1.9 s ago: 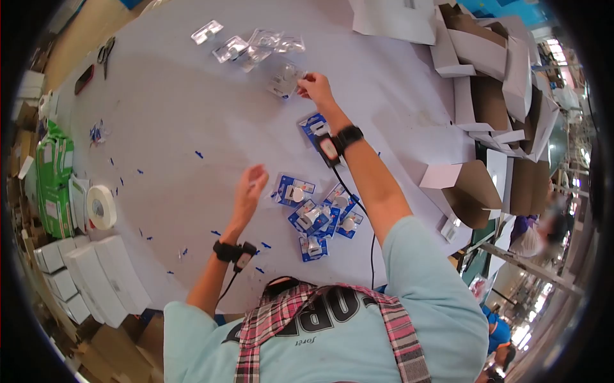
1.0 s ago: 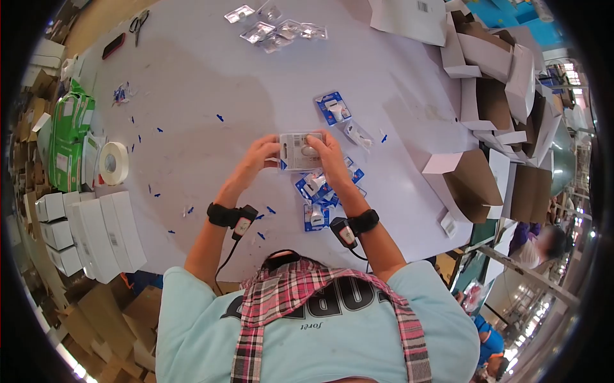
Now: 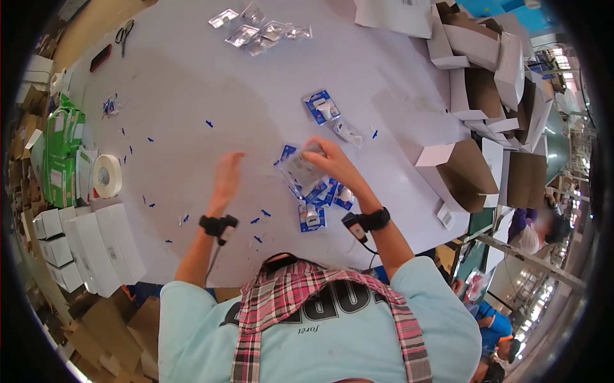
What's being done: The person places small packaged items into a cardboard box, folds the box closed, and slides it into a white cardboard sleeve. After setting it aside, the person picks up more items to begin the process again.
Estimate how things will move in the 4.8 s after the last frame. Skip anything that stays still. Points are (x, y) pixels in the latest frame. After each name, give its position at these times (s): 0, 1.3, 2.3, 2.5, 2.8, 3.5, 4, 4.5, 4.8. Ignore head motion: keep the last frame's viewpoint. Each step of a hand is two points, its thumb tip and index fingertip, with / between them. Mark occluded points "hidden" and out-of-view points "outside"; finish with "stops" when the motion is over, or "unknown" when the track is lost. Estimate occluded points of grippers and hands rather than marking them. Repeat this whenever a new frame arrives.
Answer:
blue carded blister pack: (302, 169) hidden (318, 136) stops
blue carded blister pack: (298, 32) (286, 139) (344, 213) stops
blue carded blister pack: (274, 31) (274, 31) (274, 31) (274, 31) (302, 49) (308, 165) (325, 200) stops
blue carded blister pack: hidden hidden hidden hidden (284, 39) (284, 39) (284, 39) (287, 73) (263, 122)
left hand: (241, 159)/(244, 156) (255, 135)/(260, 133) (249, 162)/(254, 158) (245, 160)/(250, 157) (242, 146)/(247, 143) (278, 173)/(281, 170) (261, 163)/(264, 157) (252, 134)/(253, 127) (253, 128)/(254, 119)
right hand: (305, 153)/(304, 154) (311, 136)/(297, 134) (303, 64)/(298, 45) (287, 41)/(274, 30) (309, 51)/(307, 49) (318, 155)/(310, 160) (292, 72)/(300, 44) (299, 71)/(292, 71) (297, 120)/(287, 116)

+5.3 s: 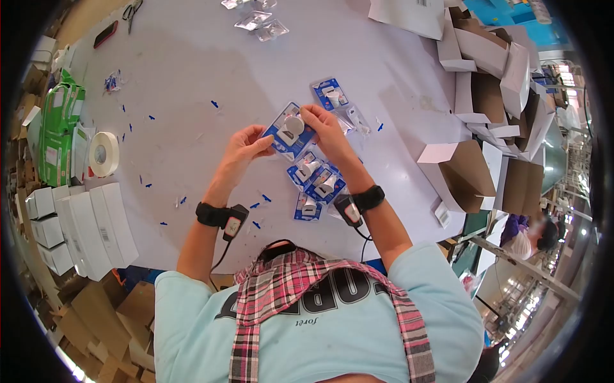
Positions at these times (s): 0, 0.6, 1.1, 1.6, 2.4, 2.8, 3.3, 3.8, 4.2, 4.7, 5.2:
white cardboard box with brown interior: (458, 176) (458, 176) (458, 176) (458, 176) (458, 176) (458, 176) (459, 174) (384, 196) (292, 213) (278, 196) (280, 199)
blue carded blister pack: (326, 184) (326, 184) (326, 184) (326, 184) (326, 184) (326, 184) (326, 184) (326, 184) (326, 184) (326, 184) (375, 161)
blue carded blister pack: (291, 131) (390, 146) stops
blue carded blister pack: (272, 31) (272, 31) (272, 31) (267, 38) (322, 136) (364, 104) stops
left hand: (267, 133)/(272, 129) (290, 149)/(286, 137) (298, 151)/(298, 141) (256, 127)/(259, 121) (294, 167)/(284, 144) (325, 203)/(314, 162) (346, 203)/(347, 171) (343, 229)/(317, 191) (237, 201)/(233, 187) (219, 216)/(221, 207) (220, 217)/(221, 206)
right hand: (304, 110)/(296, 114) (354, 131)/(353, 125) (320, 84)/(320, 68) (271, 43)/(270, 38) (336, 119)/(339, 130) (433, 168)/(451, 160) (440, 184)/(442, 181) (351, 233)/(346, 230) (299, 252)/(291, 247) (375, 175)/(389, 157) (375, 164)/(393, 153)

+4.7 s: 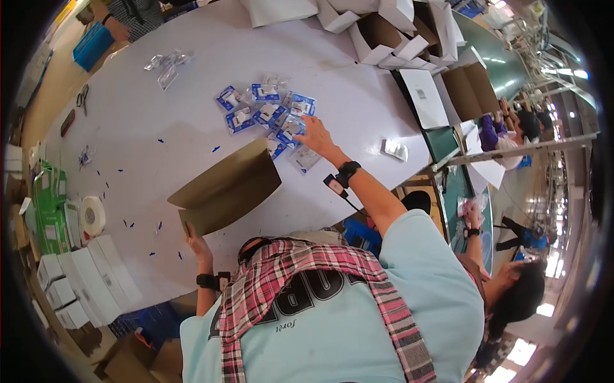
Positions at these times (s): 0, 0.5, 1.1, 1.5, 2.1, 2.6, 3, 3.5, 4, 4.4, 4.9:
white cardboard box with brown interior: (227, 190) (229, 191) (232, 190) (234, 191) (239, 194) (241, 174) (246, 185) (244, 194) (242, 188) (244, 191) (248, 191)
blue carded blister pack: (292, 129) (291, 126) (216, 207) (203, 219) (205, 211) (209, 211) (212, 212) (215, 212) (228, 212) (225, 201) (212, 211)
left hand: (187, 224)/(190, 220) (188, 224)/(188, 219) (193, 222)/(192, 212) (192, 220)/(191, 212) (196, 217)/(192, 207) (215, 207)/(196, 199) (215, 211)/(202, 202) (200, 221)/(202, 212) (203, 219)/(206, 215) (202, 218)/(205, 214) (205, 216)/(205, 209)
right hand: (297, 137)/(302, 117) (295, 130)/(306, 114) (229, 203)/(224, 191) (211, 215)/(208, 209) (222, 208)/(222, 197) (216, 220)/(218, 209) (217, 208)/(221, 214) (225, 212)/(229, 209) (228, 195)/(232, 190) (233, 204)/(230, 209) (218, 210)/(224, 204)

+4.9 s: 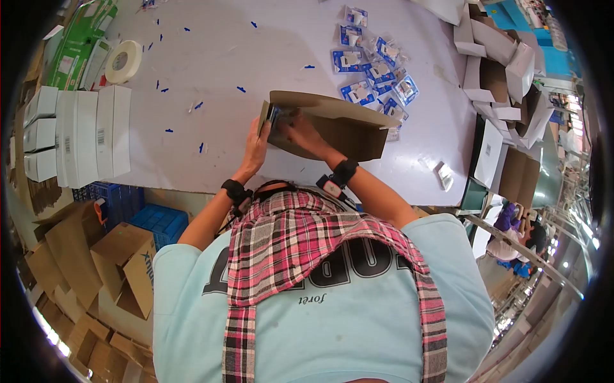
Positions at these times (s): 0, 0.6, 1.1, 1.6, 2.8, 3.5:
white cardboard box with brown interior: (328, 126) (289, 117) (302, 117) (317, 114) stops
blue carded blister pack: (391, 131) (391, 131) (397, 126) (274, 129) (280, 120) (272, 114)
blue carded blister pack: (278, 123) (242, 121) (253, 119) (259, 119) (265, 116) hidden
blue carded blister pack: (394, 110) (394, 110) (394, 110) (394, 110) (395, 109) (305, 118)
left hand: (267, 123)/(267, 116) (236, 128)/(234, 118) (247, 125)/(244, 117) (262, 125)/(260, 118) (275, 129)/(268, 119) (275, 130)/(267, 121)
right hand: (280, 125)/(286, 123) (395, 116)/(402, 107) (407, 136)/(411, 128) (276, 120)/(267, 120) (396, 113)/(404, 106) (318, 127)/(318, 112)

